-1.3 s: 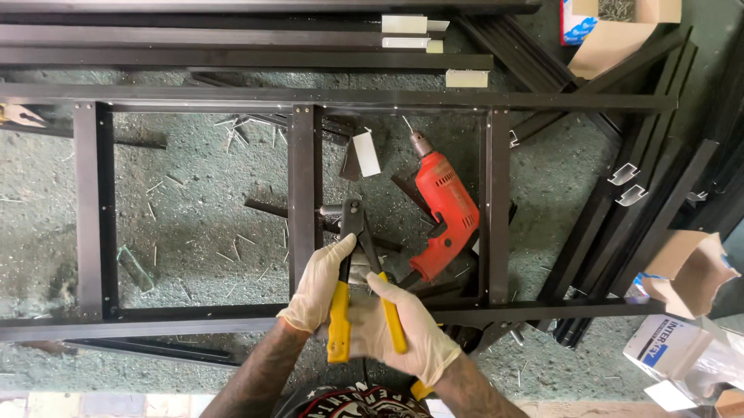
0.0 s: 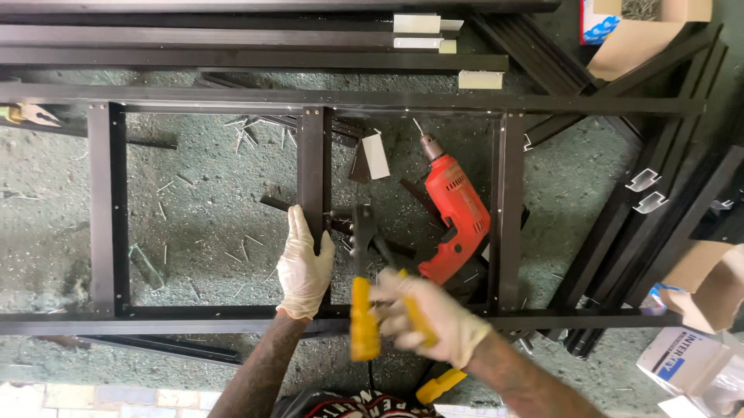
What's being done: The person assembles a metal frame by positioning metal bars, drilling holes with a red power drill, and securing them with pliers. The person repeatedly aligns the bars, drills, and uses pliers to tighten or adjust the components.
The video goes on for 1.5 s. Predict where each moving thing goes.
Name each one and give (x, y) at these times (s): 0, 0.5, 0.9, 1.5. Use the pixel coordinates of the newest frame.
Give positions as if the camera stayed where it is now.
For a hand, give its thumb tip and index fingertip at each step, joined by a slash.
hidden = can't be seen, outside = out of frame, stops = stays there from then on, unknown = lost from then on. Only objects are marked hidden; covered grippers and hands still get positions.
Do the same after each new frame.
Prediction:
yellow-handled hand rivet gun: (374, 279) (351, 284) (389, 264) (359, 283)
right hand: (386, 274)/(363, 293) (331, 280)/(323, 295) (414, 254)/(405, 245) (354, 290)/(323, 291)

